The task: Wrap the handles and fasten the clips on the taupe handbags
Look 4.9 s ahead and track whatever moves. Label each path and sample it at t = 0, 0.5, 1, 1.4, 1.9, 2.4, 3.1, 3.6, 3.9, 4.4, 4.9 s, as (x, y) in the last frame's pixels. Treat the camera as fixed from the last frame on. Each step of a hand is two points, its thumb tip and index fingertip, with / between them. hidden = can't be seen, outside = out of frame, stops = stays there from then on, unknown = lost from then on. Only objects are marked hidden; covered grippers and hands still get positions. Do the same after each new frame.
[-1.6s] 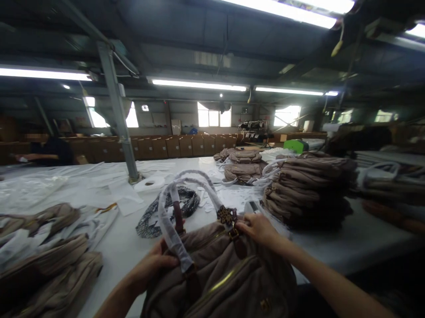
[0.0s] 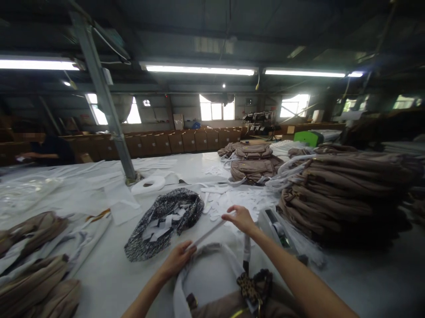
taupe handbag with white-wrapped handles: (239, 307) (240, 308) (250, 306) (259, 306) (255, 296) (225, 250) (224, 249) (229, 257) (220, 275) (215, 317) outside
white tissue paper strip: hidden hidden hidden hidden hidden hidden hidden (234, 208) (216, 241) (211, 264) (208, 240)
left hand: (197, 240)/(194, 247) (200, 262)/(199, 251) (204, 225)/(201, 221) (210, 241)/(205, 233) (206, 263)/(210, 226) (203, 211)/(200, 214) (199, 206)/(194, 216) (200, 206)/(193, 216) (208, 208)/(201, 217) (210, 231)/(205, 254) unknown
right hand: (220, 215)/(225, 213) (223, 216)/(226, 221) (224, 224)/(225, 223) (238, 215)/(236, 212) (225, 234)/(223, 231) (229, 208)/(230, 208) (230, 209)/(232, 207) (232, 209)/(232, 212) (233, 255)/(225, 260) (209, 265)/(202, 274) unknown

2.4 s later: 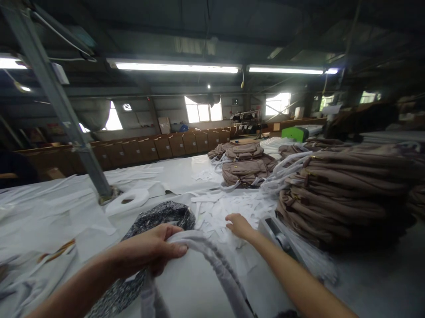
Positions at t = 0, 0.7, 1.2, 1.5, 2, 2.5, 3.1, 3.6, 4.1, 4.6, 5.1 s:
taupe handbag with white-wrapped handles: (222, 305) (222, 296) outside outside outside hidden hidden hidden hidden hidden hidden
white tissue paper strip: hidden hidden (228, 224) (209, 268) (202, 284) (198, 255) (194, 222) (201, 225) (203, 222) (206, 228) (204, 213)
left hand: (188, 247)/(184, 248) (184, 234)/(178, 249) (184, 238)/(175, 253) (193, 245)/(184, 260) (194, 301)/outside unknown
right hand: (224, 222)/(226, 221) (226, 222)/(228, 219) (228, 228)/(228, 231) outside/(224, 315) outside unknown

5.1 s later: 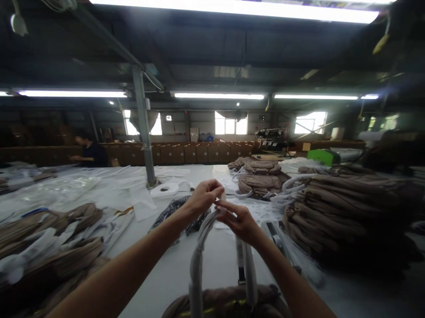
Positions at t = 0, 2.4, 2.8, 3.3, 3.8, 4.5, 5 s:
taupe handbag with white-wrapped handles: (226, 304) outside hidden hidden hidden outside outside
white tissue paper strip: (219, 202) (211, 236) stops
small white tissue paper piece: hidden hidden (245, 251) (245, 250) (215, 311) outside outside
right hand: (218, 216)/(214, 206) outside/(258, 303) (253, 248)/(254, 256) (252, 246)/(251, 246) (210, 311)/(214, 313) outside outside

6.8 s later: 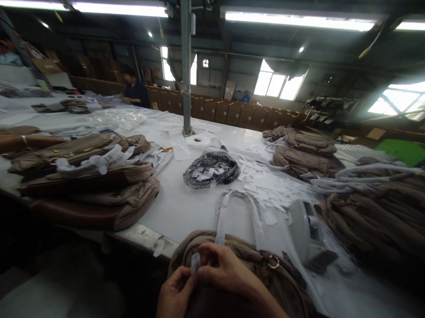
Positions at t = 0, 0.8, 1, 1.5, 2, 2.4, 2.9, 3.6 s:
small white tissue paper piece: (195, 263) (202, 262) (203, 261) (203, 262) (205, 260) (206, 259) (208, 261) hidden
left hand: (199, 272)/(197, 279) (201, 273)/(202, 272) (202, 270)/(203, 272) (204, 271)/(202, 271) (201, 276)/(200, 273) (199, 283)/(205, 275) (204, 274)/(206, 278) unknown
right hand: (201, 274)/(196, 260) (203, 270)/(201, 276) (204, 268)/(200, 271) (207, 266)/(203, 273) (207, 265)/(207, 273) (206, 267)/(206, 271) (203, 261)/(205, 270) (318, 239)/(308, 239)

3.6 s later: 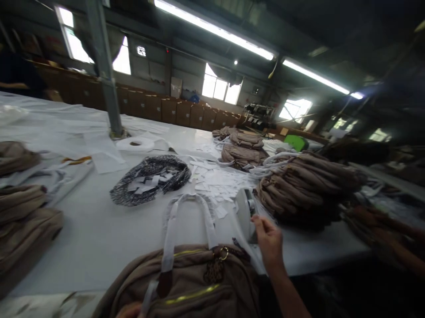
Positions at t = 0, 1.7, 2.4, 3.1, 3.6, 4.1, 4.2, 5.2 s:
small white tissue paper piece: hidden hidden (160, 282) (162, 281) (157, 287) (150, 293) (150, 293) (167, 302)
right hand: (253, 220)/(248, 221) (205, 284)/(203, 291) (149, 304)/outside (151, 303)/(150, 313) (155, 304)/(154, 309) (172, 283)/(164, 280) (159, 313)/(149, 301) (151, 308)/(150, 317)

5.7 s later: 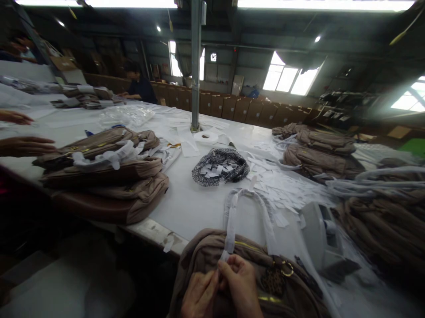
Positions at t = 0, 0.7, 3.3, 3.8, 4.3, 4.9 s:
taupe handbag with white-wrapped handles: (246, 284) (245, 279) hidden hidden (241, 259) (240, 263)
right hand: (217, 259)/(224, 268) (220, 255)/(222, 267) (287, 218)/(284, 220) (286, 216)/(286, 223) (281, 215)/(281, 210) (217, 218)/(221, 227)

